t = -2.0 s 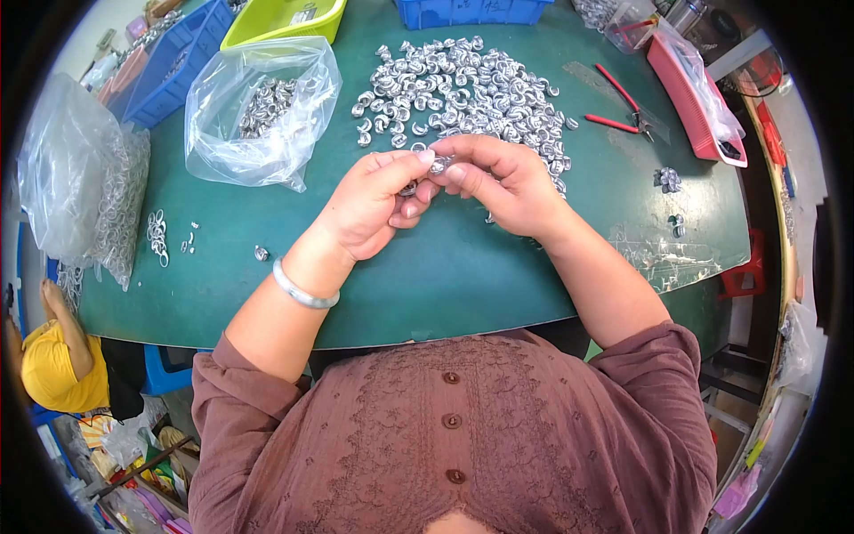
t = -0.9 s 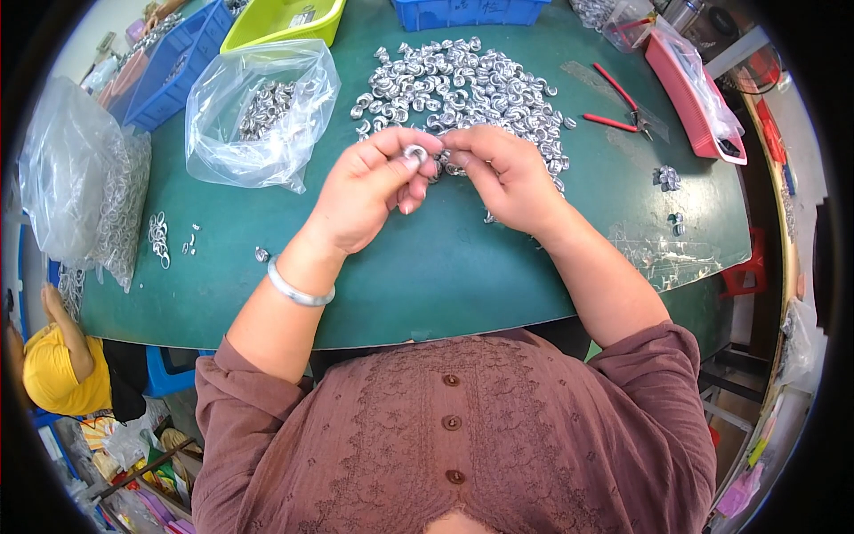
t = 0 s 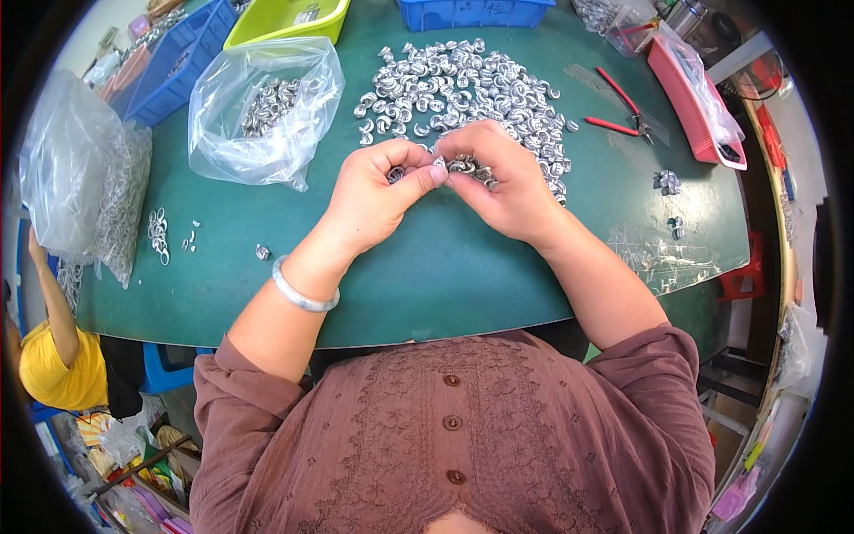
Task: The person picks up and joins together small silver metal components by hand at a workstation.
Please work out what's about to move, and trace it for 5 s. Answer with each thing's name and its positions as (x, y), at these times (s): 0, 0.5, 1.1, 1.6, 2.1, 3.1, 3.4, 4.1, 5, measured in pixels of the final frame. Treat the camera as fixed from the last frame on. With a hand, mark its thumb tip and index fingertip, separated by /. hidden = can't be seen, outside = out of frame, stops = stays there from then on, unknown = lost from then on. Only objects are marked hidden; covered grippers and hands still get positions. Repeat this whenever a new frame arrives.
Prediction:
left hand: (441, 173)/(436, 170) (442, 175)/(437, 165) (425, 152)/(431, 167) (432, 154)/(441, 182) (423, 153)/(448, 165) (417, 165)/(418, 134) (438, 179)/(434, 166) (439, 174)/(432, 164) (430, 153)/(435, 168)
right hand: (455, 178)/(445, 147) (456, 173)/(455, 118) (453, 176)/(440, 150) (448, 177)/(440, 156) (464, 153)/(447, 135) (456, 170)/(451, 162) (459, 163)/(443, 150) (456, 171)/(438, 147) (454, 169)/(446, 167)

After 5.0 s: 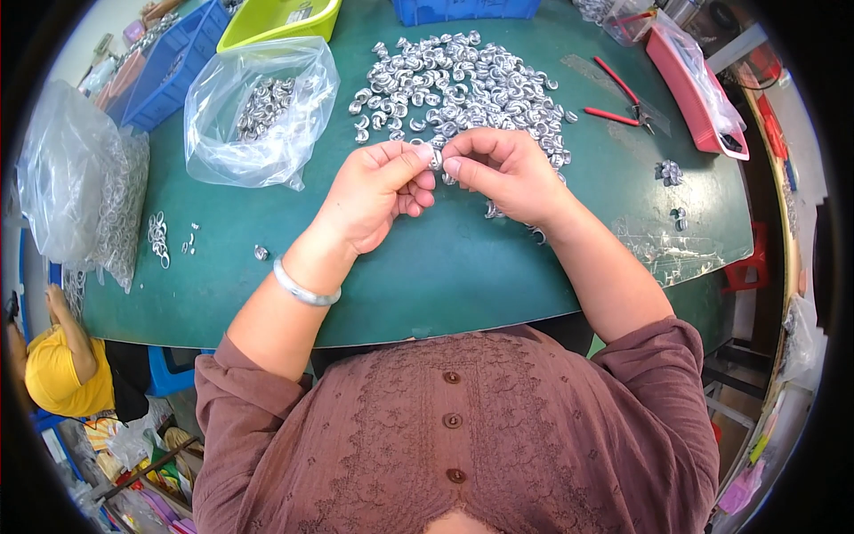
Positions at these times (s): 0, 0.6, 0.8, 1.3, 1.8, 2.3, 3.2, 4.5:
left hand: (427, 150)/(432, 164) (433, 150)/(435, 180) (421, 149)/(426, 180) (410, 141)/(429, 168) (416, 146)/(440, 164) (413, 145)/(441, 156) (434, 159)/(438, 152) (434, 156)/(436, 168)
right hand: (451, 165)/(443, 163) (450, 169)/(441, 165) (452, 165)/(442, 163) (455, 161)/(445, 157) (458, 157)/(447, 152) (464, 148)/(450, 134) (459, 158)/(455, 145) (456, 168)/(448, 158)

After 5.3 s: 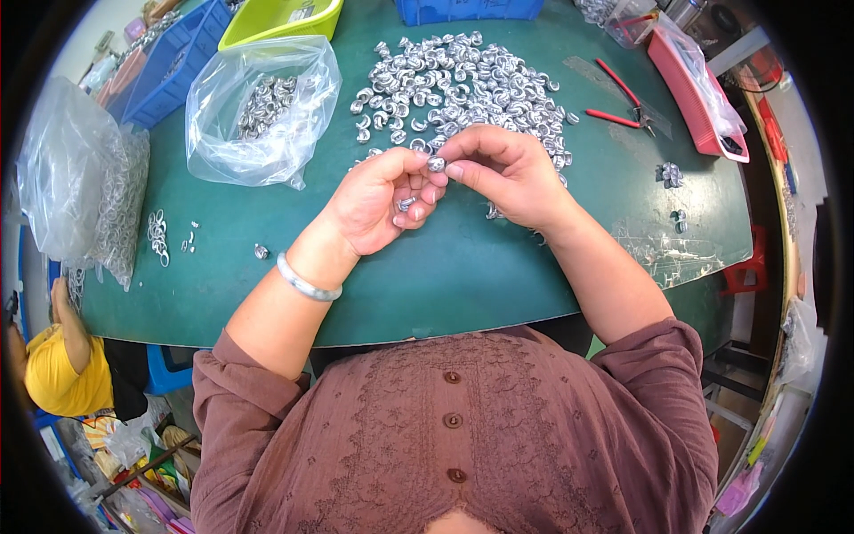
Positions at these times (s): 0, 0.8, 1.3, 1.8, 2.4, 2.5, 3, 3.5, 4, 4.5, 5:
left hand: (420, 154)/(434, 176) (317, 76)/(340, 66) (337, 90)/(332, 84) (430, 159)/(422, 141) (424, 184)/(424, 168) (425, 186)/(425, 171) (455, 174)/(446, 166) (469, 144)/(458, 148) (444, 146)/(447, 159) (459, 150)/(463, 144) (450, 161)/(453, 155)
right hand: (455, 168)/(443, 155) (465, 150)/(459, 136) (425, 101)/(395, 67) (436, 150)/(409, 134) (465, 150)/(438, 142) (469, 155)/(444, 145) (469, 143)/(456, 140) (474, 136)/(473, 136) (465, 150)/(458, 139) (471, 158)/(469, 138) (469, 165)/(464, 149)

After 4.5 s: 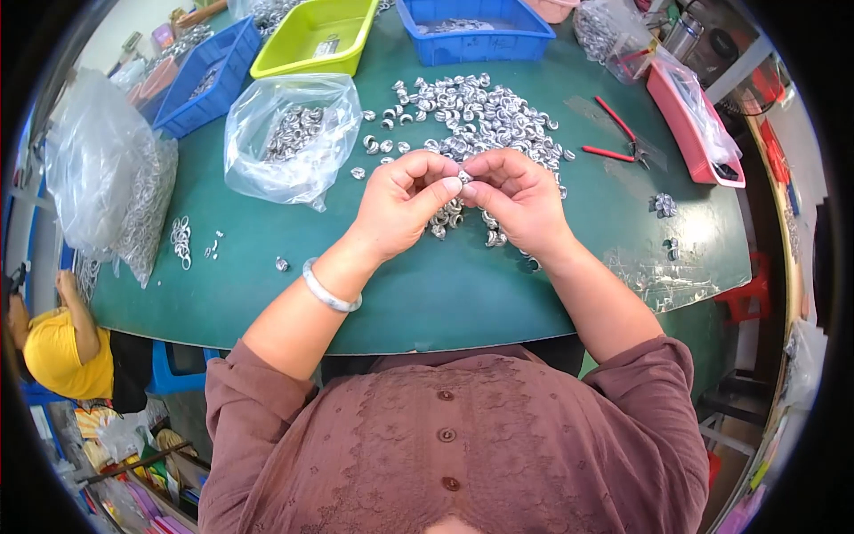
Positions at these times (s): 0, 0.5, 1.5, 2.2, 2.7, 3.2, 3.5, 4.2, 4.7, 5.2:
small silver metal bead: (463, 178) (459, 185) (451, 186) (448, 191) (449, 197) (434, 186) (418, 172) hidden hidden hidden
left hand: (458, 182)/(462, 177) (450, 191)/(453, 186) (435, 177)/(447, 184) (435, 177)/(441, 202) (438, 185)/(450, 208) (422, 180)/(443, 200) (405, 167)/(438, 177) (449, 203)/(449, 200) (451, 209)/(447, 197) (445, 195)/(448, 194)
right hand: (469, 189)/(467, 171) (467, 195)/(463, 182) (462, 196)/(454, 178) (463, 196)/(447, 185) (464, 193)/(448, 186) (473, 187)/(456, 179) (467, 212)/(464, 201) (465, 210)/(464, 200) (466, 205)/(465, 192) (464, 202)/(465, 192)

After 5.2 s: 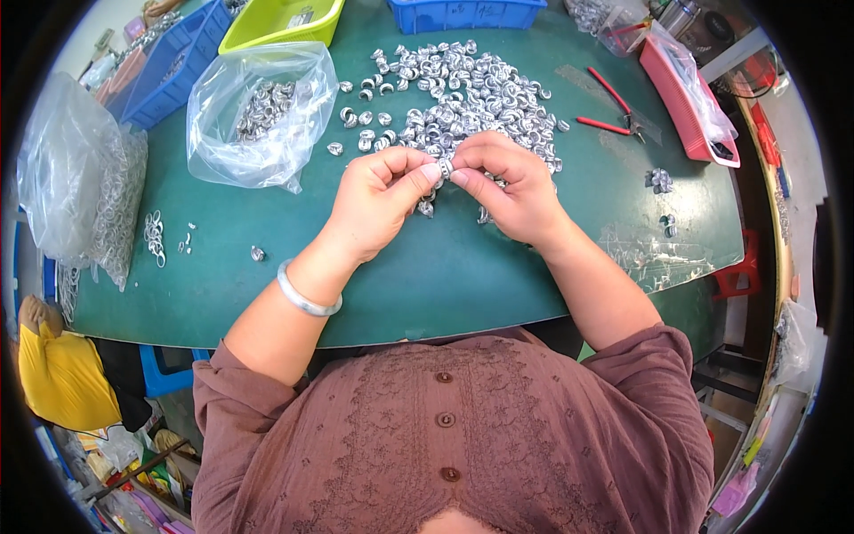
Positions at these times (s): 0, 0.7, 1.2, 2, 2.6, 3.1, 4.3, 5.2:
left hand: (437, 171)/(439, 169) (430, 165)/(442, 186) (427, 167)/(441, 189) (378, 138)/(402, 132) (437, 186)/(436, 164) (439, 182)/(431, 181) (437, 184)/(441, 175) (429, 166)/(444, 185)
right hand: (457, 177)/(459, 167) (454, 180)/(448, 164) (464, 174)/(442, 161) (453, 188)/(442, 171) (456, 179)/(451, 169) (454, 181)/(440, 161) (462, 174)/(459, 155) (466, 168)/(451, 159)

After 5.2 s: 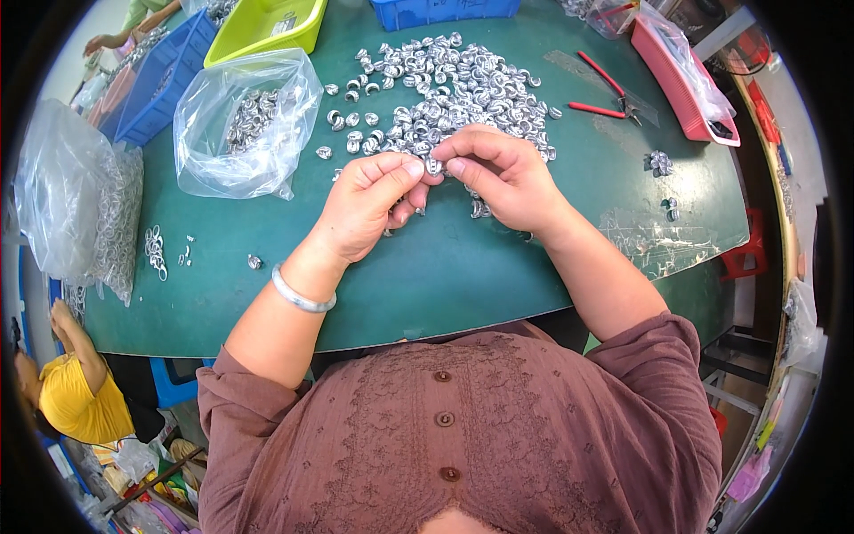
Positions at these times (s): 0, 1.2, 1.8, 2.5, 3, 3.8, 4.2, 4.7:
small silver metal bead: (434, 166) (378, 132) hidden hidden hidden hidden hidden hidden
small silver metal bead: hidden hidden hidden (434, 181) (437, 182) (430, 179) (440, 176) (444, 159)
left hand: (417, 164)/(434, 181) (357, 129)/(398, 131) (395, 146)/(403, 148) (424, 193)/(423, 179) (430, 189)/(440, 185) (437, 194)/(433, 180) (434, 188)/(426, 188) (430, 185)/(425, 181)
right hand: (455, 163)/(440, 155) (445, 184)/(433, 164) (449, 181)/(445, 173) (449, 194)/(438, 173) (444, 198)/(427, 171) (444, 176)/(437, 166) (446, 164)/(441, 154) (456, 168)/(444, 126)

